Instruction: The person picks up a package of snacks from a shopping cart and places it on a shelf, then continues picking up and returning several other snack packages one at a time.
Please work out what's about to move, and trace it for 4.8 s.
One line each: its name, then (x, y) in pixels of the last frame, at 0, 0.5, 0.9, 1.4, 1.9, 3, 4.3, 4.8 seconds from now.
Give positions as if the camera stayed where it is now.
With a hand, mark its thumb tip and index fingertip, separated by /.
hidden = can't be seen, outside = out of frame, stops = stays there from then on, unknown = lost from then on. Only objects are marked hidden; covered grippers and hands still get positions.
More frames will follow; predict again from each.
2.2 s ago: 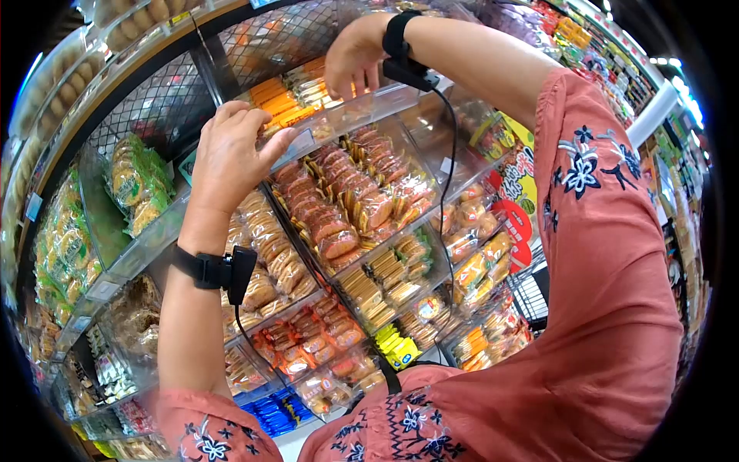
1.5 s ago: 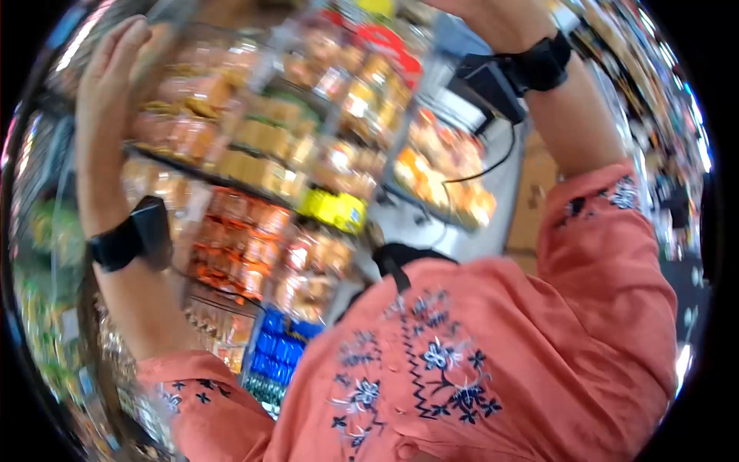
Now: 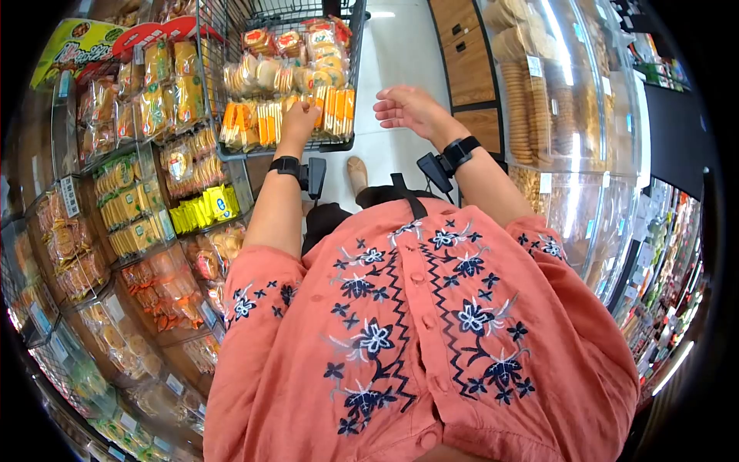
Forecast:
orange and yellow cracker packet: (308, 111) (308, 106) (316, 81) (343, 90) (393, 85) (351, 87) hidden hidden
orange and yellow cracker packet: hidden hidden hidden hidden hidden (313, 88) (413, 102) (399, 105)
left hand: (318, 108)/(306, 106) (305, 109)/(296, 105) (309, 102)/(303, 85) (295, 103)/(289, 93) (331, 116)/(313, 116) (304, 106)/(300, 96) (336, 121)/(325, 119) (317, 110)/(317, 110)
right hand: (383, 92)/(378, 98) (371, 101)/(368, 106) (349, 81)/(332, 96) (358, 83)/(339, 72) (408, 80)/(396, 74) (363, 88)/(367, 83) (421, 94)/(415, 96) (406, 97)/(399, 99)

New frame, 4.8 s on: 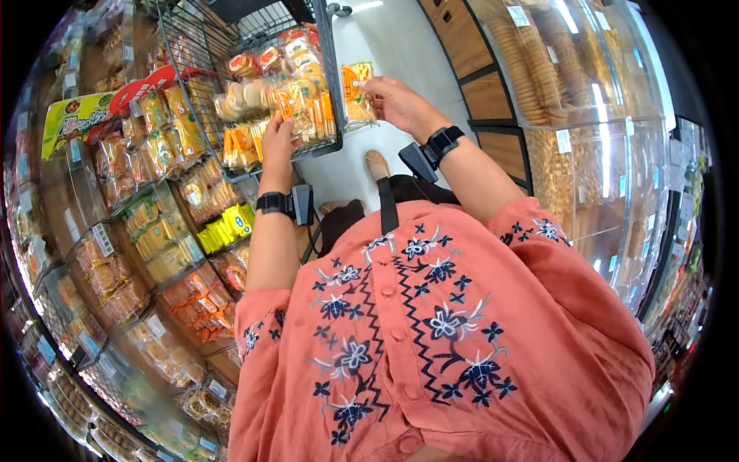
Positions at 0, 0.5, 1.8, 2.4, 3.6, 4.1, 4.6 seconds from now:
orange and yellow cracker packet: (358, 92) (342, 92) (304, 100) hidden hidden hidden hidden
orange and yellow cracker packet: (291, 106) (317, 95) (281, 110) (171, 181) (106, 388) (54, 357) (68, 341)
left hand: (290, 119)/(292, 118) (311, 109)/(308, 102) (270, 127)/(272, 115) (184, 200)/(179, 176) (122, 393)/(91, 401) (88, 375)/(88, 382) (89, 370)/(90, 377)
right hand: (360, 82)/(359, 86) (339, 79)/(333, 84) (300, 92)/(299, 96) (172, 177)/(167, 177) (109, 376)/(94, 380) (52, 349)/(44, 350) (68, 336)/(61, 341)

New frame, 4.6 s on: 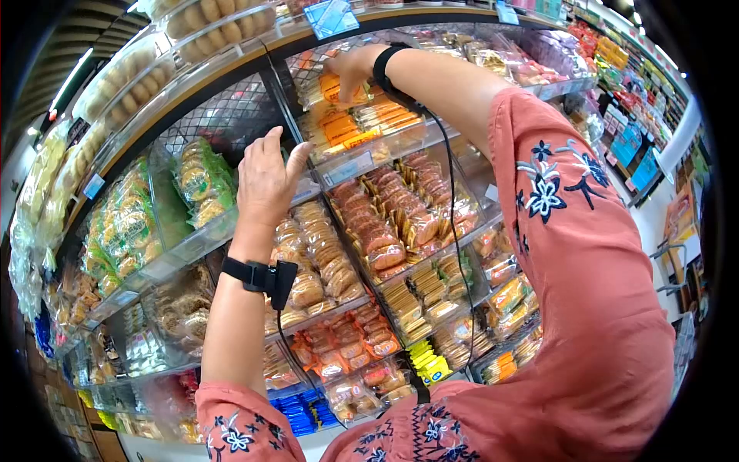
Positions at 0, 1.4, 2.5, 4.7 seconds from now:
orange and yellow cracker packet: (335, 90) (314, 104) (316, 106) hidden
left hand: (307, 148)/(280, 131) (308, 150)/(284, 134) (307, 152)/(282, 143) (521, 353)/(510, 342)
right hand: (352, 101)/(333, 69) (329, 113)/(333, 93) (333, 117)/(332, 97) (619, 410)/(615, 407)

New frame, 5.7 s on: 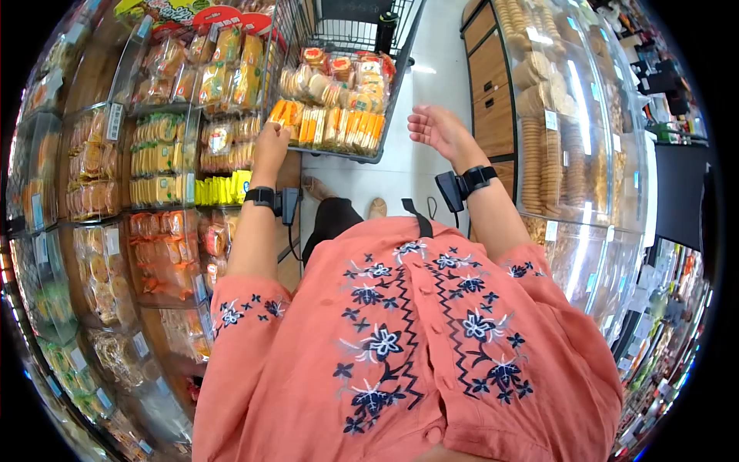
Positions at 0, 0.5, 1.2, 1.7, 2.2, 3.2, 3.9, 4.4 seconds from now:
orange and yellow cracker packet: hidden (286, 109) (328, 105) (377, 108) (381, 116) (365, 110) hidden hidden
orange and yellow cracker packet: hidden hidden hidden hidden (310, 119) (328, 101) (354, 118) (368, 118)
left hand: (288, 128)/(278, 127) (293, 113)/(284, 113) (315, 92)/(321, 96) (314, 119)/(308, 120) (321, 134)/(310, 133) (313, 109)/(316, 112) (340, 91)/(338, 92) (332, 82)/(334, 89)
right hand: (421, 108)/(415, 111) (408, 112)/(406, 117) (352, 89)/(344, 95) (386, 97)/(379, 100) (389, 105)/(381, 108) (378, 96)/(367, 98) (366, 98)/(355, 109) (367, 103)/(358, 107)

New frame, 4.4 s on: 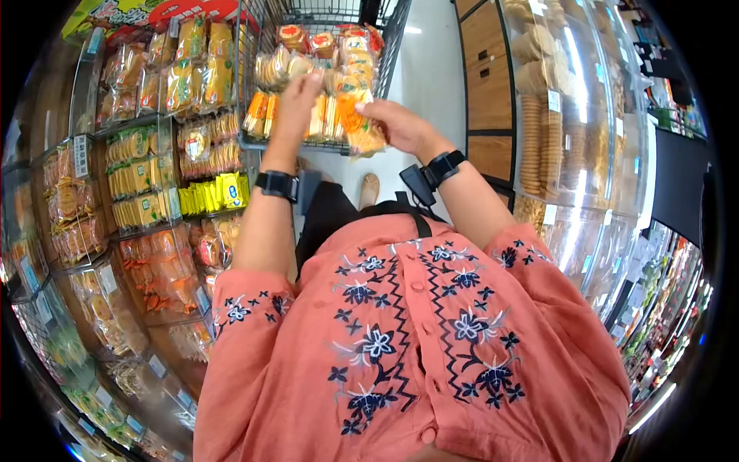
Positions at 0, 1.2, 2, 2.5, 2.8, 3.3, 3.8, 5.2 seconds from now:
orange and yellow cracker packet: (360, 121) (350, 124) (348, 129) (345, 128) hidden hidden hidden hidden
orange and yellow cracker packet: hidden (302, 103) (308, 126) (314, 132) (337, 131) (355, 123) (378, 107) (348, 72)
left hand: (314, 79)/(317, 83) (285, 113)/(284, 96) (286, 119)/(278, 99) (295, 117)/(290, 96) (320, 111)/(307, 95) (272, 104)/(268, 104) (294, 119)/(284, 118) (290, 110)/(287, 97)
right hand: (359, 106)/(348, 107) (350, 95)/(336, 101) (349, 97)/(327, 103) (350, 90)/(322, 100) (348, 92)/(319, 100) (363, 96)/(341, 100) (398, 91)/(381, 87) (381, 61)/(358, 53)

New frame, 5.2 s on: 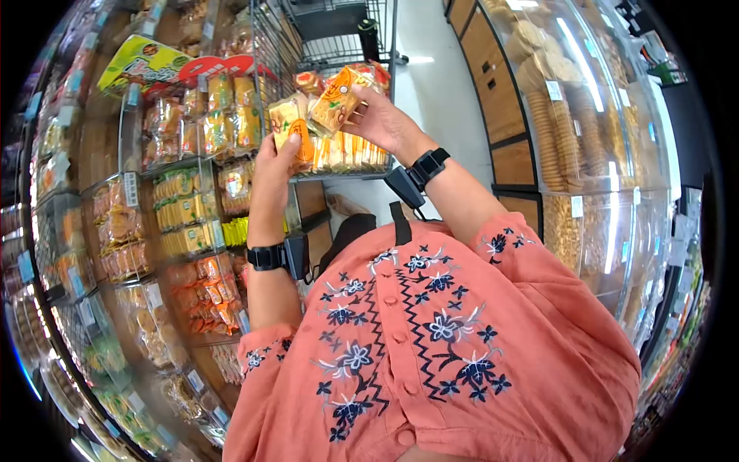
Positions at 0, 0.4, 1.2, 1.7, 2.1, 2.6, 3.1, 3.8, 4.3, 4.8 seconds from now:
orange and yellow cracker packet: (336, 100) (324, 101) (339, 89) (304, 99) hidden hidden hidden hidden hidden hidden
orange and yellow cracker packet: (292, 129) (262, 148) (284, 136) (261, 138) (191, 189) (119, 306) (107, 324) (33, 267) (45, 271) (62, 280)
left hand: (295, 136)/(295, 129) (250, 153)/(258, 145) (276, 156)/(279, 143) (243, 169)/(246, 160) (182, 216)/(182, 198) (124, 327)/(120, 309) (111, 342)/(105, 329) (62, 320)/(62, 327) (69, 308)/(67, 319) (69, 310)/(68, 319)
right hand: (357, 86)/(343, 85) (349, 84)/(335, 85) (354, 87)/(338, 85) (315, 93)/(295, 96) (200, 160)/(191, 163) (116, 308)/(110, 265) (114, 329)/(98, 295) (38, 264)/(27, 246) (49, 262)/(36, 259) (67, 269)/(53, 267)

